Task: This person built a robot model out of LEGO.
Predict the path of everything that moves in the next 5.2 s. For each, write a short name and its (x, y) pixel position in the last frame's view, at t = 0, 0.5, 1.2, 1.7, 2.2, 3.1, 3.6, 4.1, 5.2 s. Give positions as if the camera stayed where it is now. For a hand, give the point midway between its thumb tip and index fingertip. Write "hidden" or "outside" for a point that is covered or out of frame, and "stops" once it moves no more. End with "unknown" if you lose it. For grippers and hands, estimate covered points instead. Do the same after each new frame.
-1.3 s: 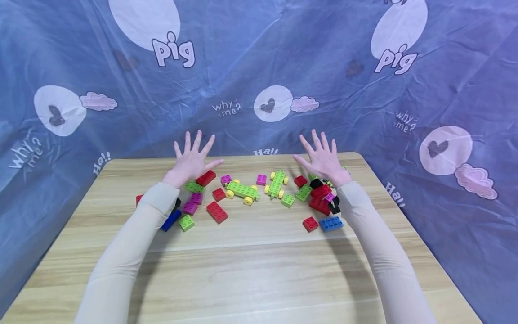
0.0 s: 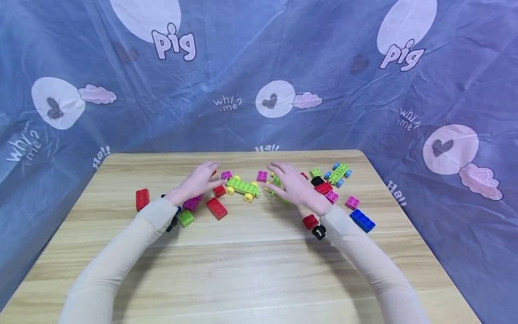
green LEGO chassis with yellow wheels: (243, 187) (243, 187) (243, 187) (245, 192) (247, 194) (249, 197) (250, 200) (253, 206) (256, 210)
left hand: (227, 173) (235, 184) (238, 186) (240, 188) (243, 191) (246, 197) (247, 205) (248, 215) (254, 225)
right hand: (271, 176) (259, 189) (256, 195) (260, 201) (261, 205) (264, 206) (269, 202) (268, 203) (264, 201)

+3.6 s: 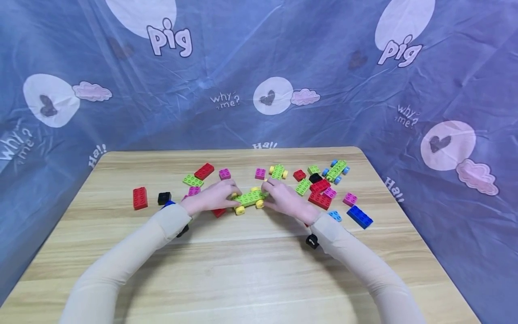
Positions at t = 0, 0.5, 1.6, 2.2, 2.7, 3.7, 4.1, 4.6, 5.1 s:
green LEGO chassis with yellow wheels: (248, 198) (251, 204) (255, 208) stops
left hand: (245, 203) (247, 213) (252, 222) (249, 209) (236, 176) (230, 176) (230, 176) (228, 177) (235, 173)

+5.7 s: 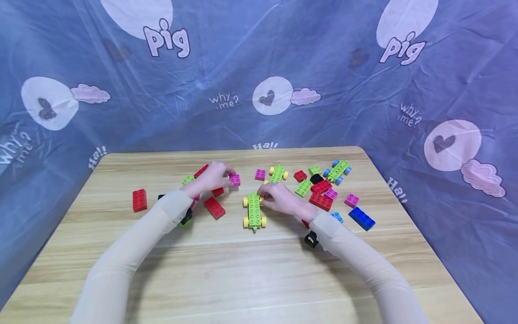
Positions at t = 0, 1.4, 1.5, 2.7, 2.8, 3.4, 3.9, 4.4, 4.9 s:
magenta square LEGO brick: (235, 180) (249, 195) (249, 198) stops
left hand: (238, 179) (253, 197) (254, 198) stops

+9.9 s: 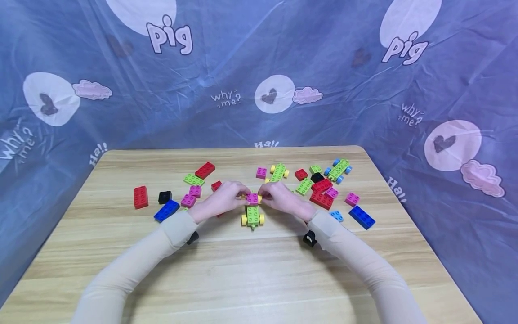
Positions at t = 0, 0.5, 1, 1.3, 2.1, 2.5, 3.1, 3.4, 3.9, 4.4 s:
left hand: (254, 199) (254, 198) (228, 177) (205, 168) (190, 178) (189, 180) (191, 183) (190, 182) (189, 183) (183, 180)

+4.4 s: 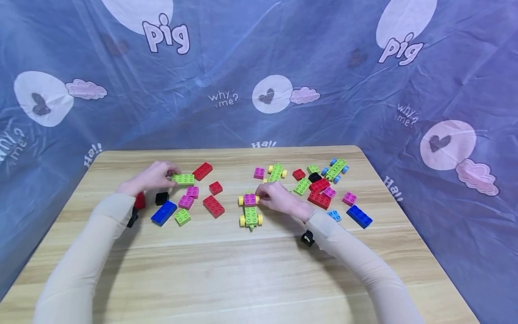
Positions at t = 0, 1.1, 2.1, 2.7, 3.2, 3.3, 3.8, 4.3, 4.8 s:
green rectangular LEGO plate: (183, 179) (218, 188) (237, 196) (242, 197) stops
left hand: (180, 181) (215, 190) (236, 199) (241, 199) (242, 198) (244, 197) (246, 200) (246, 200) (251, 200)

